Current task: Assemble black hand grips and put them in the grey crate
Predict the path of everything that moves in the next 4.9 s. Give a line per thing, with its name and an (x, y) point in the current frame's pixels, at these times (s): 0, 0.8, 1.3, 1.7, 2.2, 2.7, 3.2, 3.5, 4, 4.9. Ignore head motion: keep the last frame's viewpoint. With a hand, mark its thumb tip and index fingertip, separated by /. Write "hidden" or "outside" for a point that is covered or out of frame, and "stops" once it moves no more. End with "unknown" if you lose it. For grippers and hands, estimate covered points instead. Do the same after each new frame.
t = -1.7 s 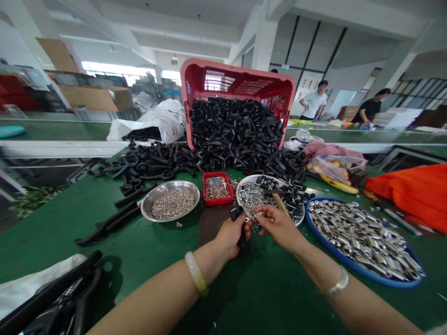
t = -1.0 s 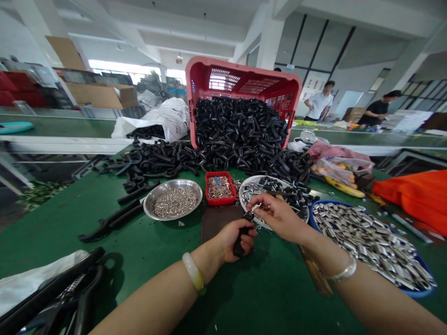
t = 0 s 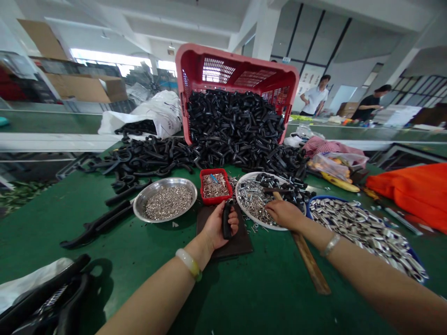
adjusting screw with black knob: hidden hidden hidden (260, 179) (239, 205) (231, 203) (233, 206) (227, 202) (226, 205) (235, 208)
right hand: (268, 211)/(266, 213) (234, 205)/(236, 205) (257, 181)/(259, 183) (257, 183)/(259, 179) (244, 210)/(239, 203) (238, 225)/(231, 212) (242, 208)/(245, 210) (239, 193)/(241, 219) (235, 201)/(240, 202) (238, 206)/(243, 211)

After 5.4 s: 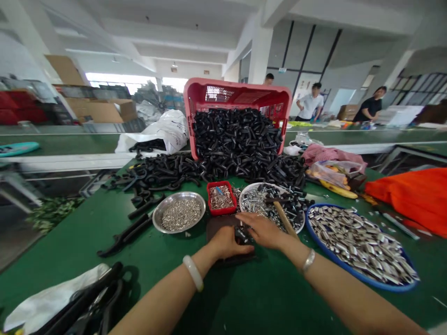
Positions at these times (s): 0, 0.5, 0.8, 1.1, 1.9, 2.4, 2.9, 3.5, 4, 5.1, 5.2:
black plastic grip handle with adjuster slot: (239, 236) (228, 235) (225, 231) (225, 231) (225, 231) (225, 231) (226, 232) (225, 233) (228, 229) (235, 237) (238, 235)
black plastic grip handle with curved head: hidden hidden hidden hidden hidden hidden hidden hidden hidden (152, 186) (168, 174)
hammer with wooden handle: (291, 232) (291, 232) (293, 235) (294, 235) (294, 238) (294, 238) (277, 240) (267, 250) (298, 228) (302, 233) (302, 233)
silver metal spring: hidden (241, 230) (242, 229) (242, 229) (242, 229) (242, 229) (242, 229) (242, 229) (242, 229) (245, 221) (247, 217)
adjusting screw with black knob: (244, 236) (232, 235) (231, 237) (231, 237) (231, 237) (231, 237) (230, 236) (231, 235) (234, 232) (237, 227) (240, 224)
left hand: (251, 248)/(244, 243) (235, 247)/(230, 228) (222, 208)/(218, 206) (224, 203)/(223, 203) (231, 223)/(234, 220) (237, 220)/(243, 219) (234, 247)/(229, 226) (235, 246)/(225, 227) (239, 242)/(228, 222) (162, 186)/(157, 181) (175, 178)/(172, 174)
right hand: (248, 230)/(239, 224) (242, 233)/(245, 231) (283, 225)/(285, 221) (289, 238)/(290, 226) (289, 238)/(289, 226) (288, 237)/(290, 226) (288, 262)/(279, 236) (282, 272)/(269, 247) (290, 228)/(291, 217) (239, 217)/(242, 221) (240, 215)/(242, 218)

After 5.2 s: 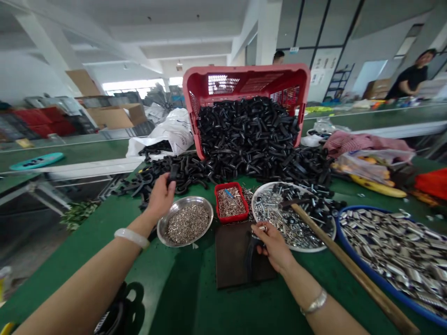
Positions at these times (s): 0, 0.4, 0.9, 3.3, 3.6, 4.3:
black plastic grip handle with adjuster slot: (251, 255) (250, 240) (254, 246) (261, 264) (257, 264) (248, 245)
black plastic grip handle with curved head: (170, 180) (244, 241) (246, 226) (248, 235) (251, 235) (250, 227)
silver metal spring: (262, 229) (262, 213) (254, 223) (253, 232) (254, 233) hidden
adjusting screw with black knob: (254, 236) hidden hidden hidden hidden (250, 247)
left hand: (177, 185)/(174, 179) (237, 209)/(244, 227) (242, 215)/(247, 221) (241, 224)/(249, 241) (245, 227)/(251, 238) (258, 257)/(241, 215)
right hand: (253, 226)/(257, 228) (253, 212)/(256, 217) (247, 224)/(253, 227) (245, 233)/(249, 238) (248, 231)/(250, 237) (250, 223)/(242, 223)

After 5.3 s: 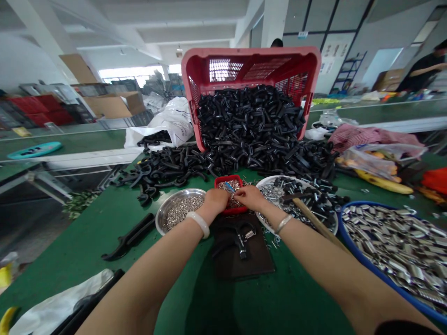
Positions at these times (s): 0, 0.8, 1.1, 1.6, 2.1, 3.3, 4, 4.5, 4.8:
black plastic grip handle with adjuster slot: (227, 244) (227, 244) (227, 244) (227, 244) (233, 249) (236, 251) (240, 246) (238, 245) (236, 249)
black plastic grip handle with curved head: (230, 226) (230, 226) (230, 226) (230, 226) (235, 233) (240, 234) (244, 234) (243, 233) (240, 233)
hammer with wooden handle: (331, 237) (331, 237) (331, 237) (331, 237) (331, 237) (331, 237) (336, 255) (315, 267) (335, 249)
left hand: (229, 203)/(226, 202) (236, 228)/(236, 227) (239, 226)/(237, 226) (243, 231)/(239, 228) (249, 267)/(241, 231) (251, 268)/(242, 221) (249, 266)/(249, 220) (249, 269)/(248, 219) (243, 266)/(238, 231)
right hand: (235, 196)/(234, 196) (254, 225)/(255, 227) (262, 227)/(263, 222) (261, 230)/(264, 224) (258, 224)/(251, 223) (259, 235)/(251, 227) (324, 255)/(320, 237) (321, 280)/(308, 247) (324, 243)/(316, 230)

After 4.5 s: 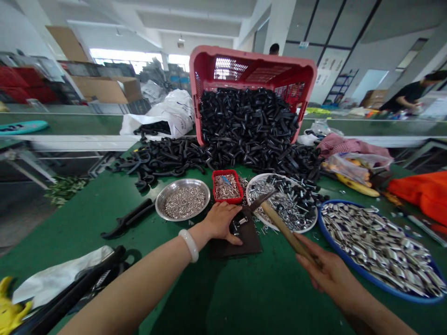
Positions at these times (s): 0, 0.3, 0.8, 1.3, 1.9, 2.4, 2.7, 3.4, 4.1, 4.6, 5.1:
black plastic grip handle with adjuster slot: (233, 227) (232, 231) (230, 218) (225, 212) (224, 212) (222, 213) (222, 213) (221, 213) (214, 224) stops
black plastic grip handle with curved head: (238, 217) (235, 217) (230, 229) (229, 233) (226, 238) stops
hammer with wooden handle: (295, 244) (312, 233) stops
small blue-handled tool: (226, 181) (226, 181) (226, 181) (226, 181) (225, 179) (245, 200) (253, 203) (247, 201) (224, 181) stops
adjusting screw with black knob: (237, 233) (236, 234) (232, 216) (230, 215) stops
left hand: (241, 248)/(242, 208) (235, 246)/(233, 217) (229, 222)/(230, 224) (226, 217)/(223, 208) (225, 216)/(226, 205) (226, 216)/(226, 205) (226, 216)/(225, 205) (226, 215)/(225, 205) (182, 230)/(191, 221) (190, 235)/(192, 235) (183, 212)/(182, 210)
right hand: (299, 255)/(291, 231) (304, 229)/(299, 220) (248, 218)/(242, 215) (244, 216)/(245, 216) (224, 183)/(227, 180) (238, 206)/(240, 205) (243, 207)/(245, 205) (237, 210)/(241, 208) (235, 199)/(235, 200) (212, 204)/(210, 204) (189, 200)/(190, 201)

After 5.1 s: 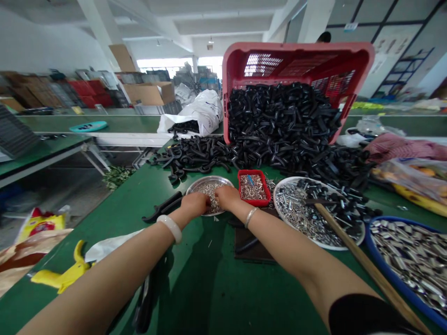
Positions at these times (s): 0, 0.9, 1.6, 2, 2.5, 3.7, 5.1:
black plastic grip handle with adjuster slot: (236, 223) (236, 223) (249, 222) (250, 222) (250, 222) (246, 223) (246, 223)
left hand: (210, 207)/(209, 205) (213, 197)/(211, 199) (251, 216)/(248, 216) (251, 216)/(248, 218) (251, 217)/(248, 218) (254, 207)/(255, 212) (245, 211)/(248, 209)
right hand: (216, 197)/(216, 197) (277, 219)/(274, 219) (281, 224)/(275, 223) (277, 218)/(271, 218) (276, 220)/(272, 221) (257, 210)/(253, 208) (266, 228)/(258, 223)

